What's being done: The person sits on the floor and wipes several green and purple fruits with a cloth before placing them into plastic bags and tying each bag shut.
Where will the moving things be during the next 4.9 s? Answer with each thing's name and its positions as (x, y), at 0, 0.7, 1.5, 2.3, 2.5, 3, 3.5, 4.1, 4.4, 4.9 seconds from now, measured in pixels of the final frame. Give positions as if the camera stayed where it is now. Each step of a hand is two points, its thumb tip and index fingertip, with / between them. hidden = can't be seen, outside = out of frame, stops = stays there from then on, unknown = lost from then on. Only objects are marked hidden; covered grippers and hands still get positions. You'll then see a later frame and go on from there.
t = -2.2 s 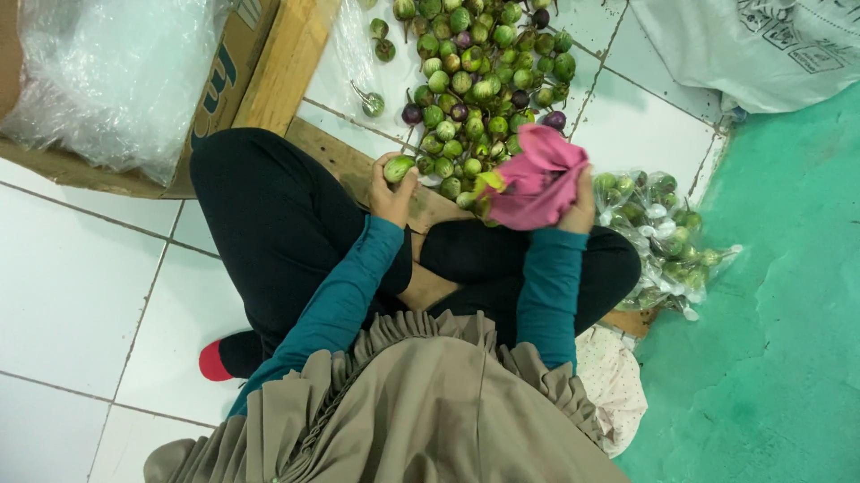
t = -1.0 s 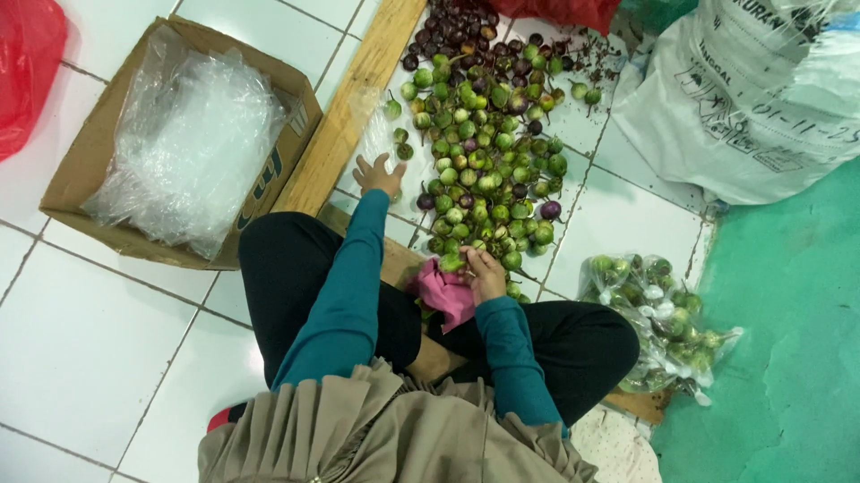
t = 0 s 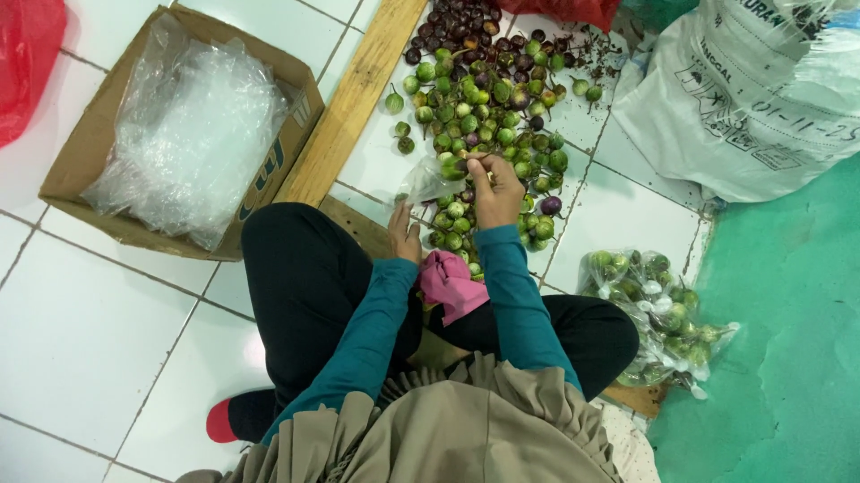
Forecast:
pink cloth with yellow trim: (451, 284) (451, 284) (455, 283) (471, 268) (476, 275) (472, 275) (467, 277) (480, 275) (461, 276) (471, 271)
small clear plastic bag: (423, 182) (404, 184) (374, 218) stops
left hand: (414, 222)/(410, 201) (401, 229)/(406, 211) (430, 237)/(429, 228) (470, 251)/(466, 255) (472, 259)/(472, 262) (468, 257)/(470, 256) (464, 261)/(467, 254) (463, 255)/(470, 256) (463, 255)/(466, 258) (468, 266)/(470, 237)
right hand: (476, 156)/(470, 168) (425, 169)/(412, 160) (437, 298)/(440, 275) (469, 267)/(479, 244) (482, 255)/(478, 252) (477, 261)/(473, 254) (468, 261)/(475, 260) (477, 261)/(481, 256) (461, 269)/(474, 254) (470, 259)/(483, 253)

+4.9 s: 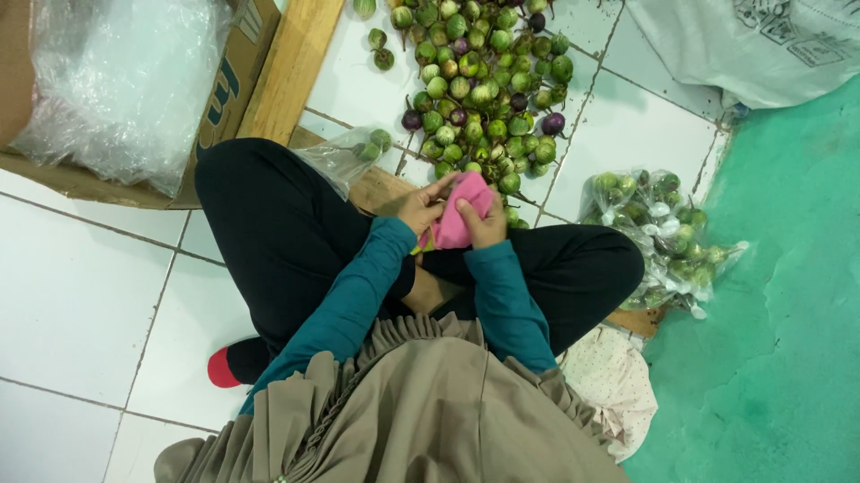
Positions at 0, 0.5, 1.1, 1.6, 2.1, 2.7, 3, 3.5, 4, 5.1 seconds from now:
pink cloth with yellow trim: (460, 212) (478, 208) (459, 215) (479, 213) (480, 209) (455, 215) (460, 211) (460, 213) (448, 226) (423, 218)
round green and white fruit: (452, 197) (450, 194) (445, 196) (443, 196) (448, 199) hidden hidden hidden hidden (416, 196)
left hand: (457, 207)/(457, 174) (453, 201)/(444, 166) (453, 206)/(442, 163) (450, 203)/(441, 165) (453, 210)/(444, 166) (446, 214)/(440, 167) (448, 213)/(436, 167) (452, 208)/(454, 191) (447, 193)/(443, 191) (405, 197)/(402, 175)
right hand: (459, 199)/(473, 191) (486, 187)/(479, 193) (444, 201)/(459, 192) (471, 196)/(482, 193) (471, 189)/(475, 188) (449, 206)/(456, 195) (454, 201)/(461, 195) (463, 199)/(466, 188) (441, 215)/(456, 197) (428, 188)/(422, 181)

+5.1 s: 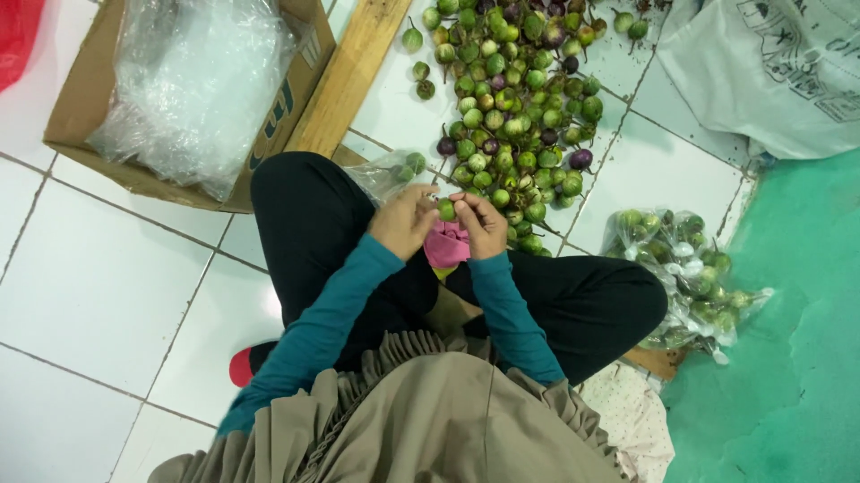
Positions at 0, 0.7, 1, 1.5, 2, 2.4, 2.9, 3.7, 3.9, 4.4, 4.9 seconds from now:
small clear plastic bag: (390, 173) (419, 180) (420, 169) (411, 157) (408, 155) (402, 139) (428, 138) (465, 230) (463, 240) (475, 250) (487, 257)
round green and white fruit: (446, 209) (473, 186) (442, 159) (426, 136) hidden hidden hidden hidden hidden hidden hidden
left hand: (436, 210)/(435, 189) (423, 160)/(415, 162) (431, 145)/(423, 153) (414, 117)/(414, 128) (409, 111)/(404, 118) (393, 106)/(394, 107) (433, 186)/(426, 121) (479, 246)/(493, 237) (479, 254)/(481, 260) (485, 265)/(481, 271) (491, 276)/(478, 279)
right hand: (459, 202)/(453, 196) (489, 188)/(487, 180) (465, 166)/(457, 161) (440, 135)/(439, 133) (425, 131)/(427, 132) (411, 149)/(421, 148) (416, 147)/(422, 149) (475, 213)/(504, 165) (497, 196)/(497, 193) (506, 230)/(511, 220) (528, 254)/(530, 231)

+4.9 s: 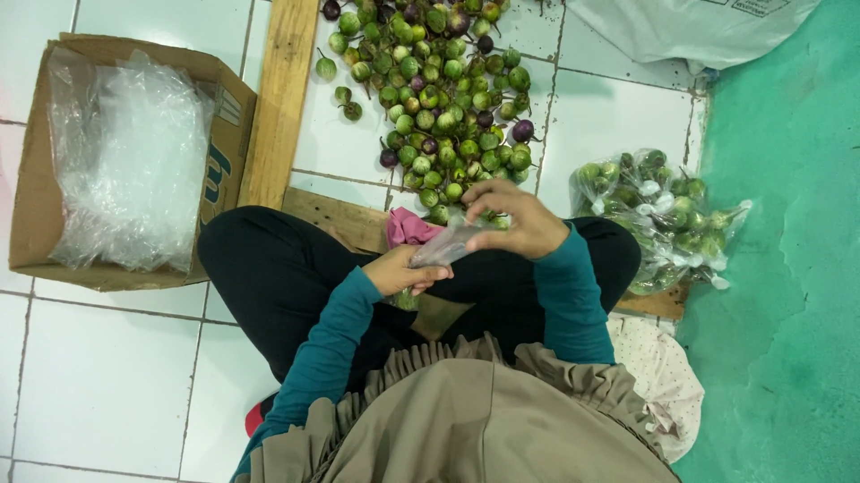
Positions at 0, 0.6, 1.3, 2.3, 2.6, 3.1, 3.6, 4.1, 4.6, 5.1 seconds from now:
small clear plastic bag: (433, 258) (447, 268) (419, 286) (447, 255) (452, 230) (446, 225) (456, 219) (453, 216) (456, 231) (416, 224)
left hand: (446, 274)/(435, 281) (443, 287)/(438, 300) (451, 273)/(457, 275) (456, 235)/(463, 195) (447, 206)/(457, 193) (448, 199)/(441, 197) (455, 192)/(448, 193) (452, 185)/(445, 179) (448, 208)/(452, 197) (413, 189)/(417, 182)
right hand: (468, 244)/(466, 220) (500, 224)/(490, 206) (449, 259)/(420, 236) (457, 211)/(460, 221) (457, 200)/(451, 204) (454, 202)/(453, 193) (463, 190)/(465, 187) (474, 197)/(486, 164) (452, 202)/(452, 188) (427, 180)/(426, 173)

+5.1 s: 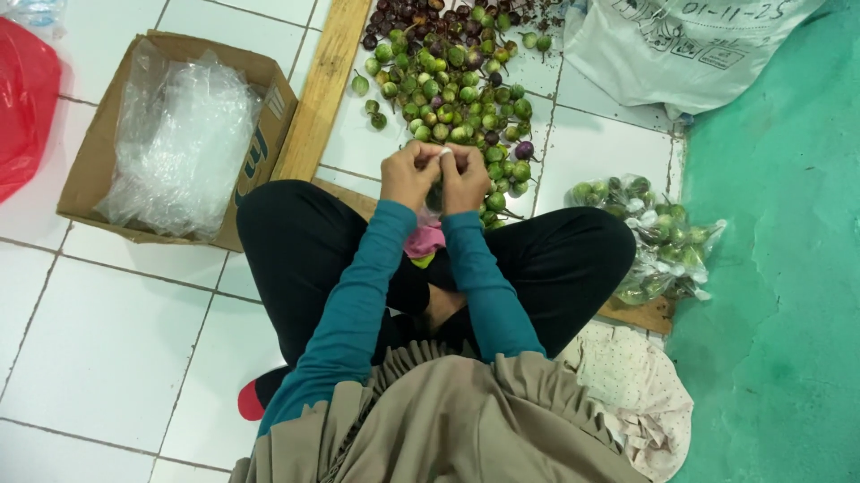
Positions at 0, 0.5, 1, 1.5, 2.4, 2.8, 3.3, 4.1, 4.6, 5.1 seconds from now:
pink cloth with yellow trim: (425, 240) (425, 240) (425, 240) (425, 240) (425, 240) (425, 240) (425, 240) (435, 202) (399, 141) (492, 172)
small clear plastic bag: (435, 190) (404, 167) (406, 153) (414, 99) (588, 159) (627, 190) (621, 170) hidden hidden hidden
left hand: (436, 158)/(439, 152) (404, 129)/(403, 144) (400, 104)/(401, 109) (404, 61)/(405, 66) (582, 154)/(583, 156) (612, 187)/(632, 171) (567, 186)/(585, 176) (363, 181)/(370, 170) (216, 169)/(192, 165) (230, 131)/(224, 141)
right hand: (448, 151)/(447, 146) (415, 129)/(412, 121) (414, 102)/(406, 89) (418, 48)/(405, 46) (593, 154)/(593, 143) (644, 181)/(645, 174) (620, 173)/(626, 159) (438, 186)/(424, 177) (428, 95)/(418, 101) (504, 110)/(491, 115)

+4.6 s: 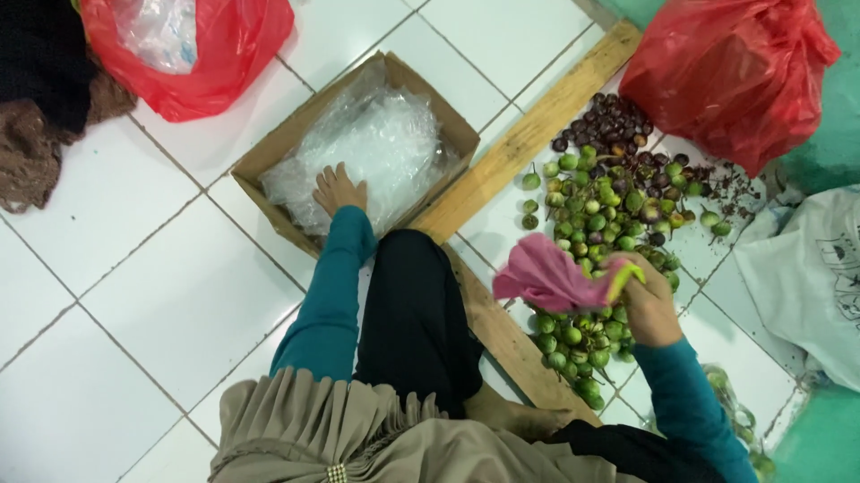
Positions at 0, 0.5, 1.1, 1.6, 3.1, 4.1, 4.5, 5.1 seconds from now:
pink cloth with yellow trim: (554, 278) (634, 367) (674, 428) (579, 402) (606, 389) (597, 343) (659, 311) (659, 327)
empty clear plastic bag: hidden (418, 143) (503, 229) (494, 246) stops
round green fruit: hidden hidden hidden hidden (569, 340) (589, 360) hidden hidden
left hand: (360, 181)/(343, 168) (405, 180)/(395, 186) (516, 286)/(505, 274) (562, 344)/(570, 340) (574, 347)/(574, 318) (596, 347)/(593, 342) (610, 312)/(611, 297) (624, 317)/(620, 312)
right hand: (619, 270)/(605, 270) (691, 333)/(673, 328) (792, 454)/(771, 443) (581, 416)/(599, 397) (614, 389)/(610, 385) (624, 366)/(631, 344) (646, 332)/(653, 317) (628, 349)/(637, 318)

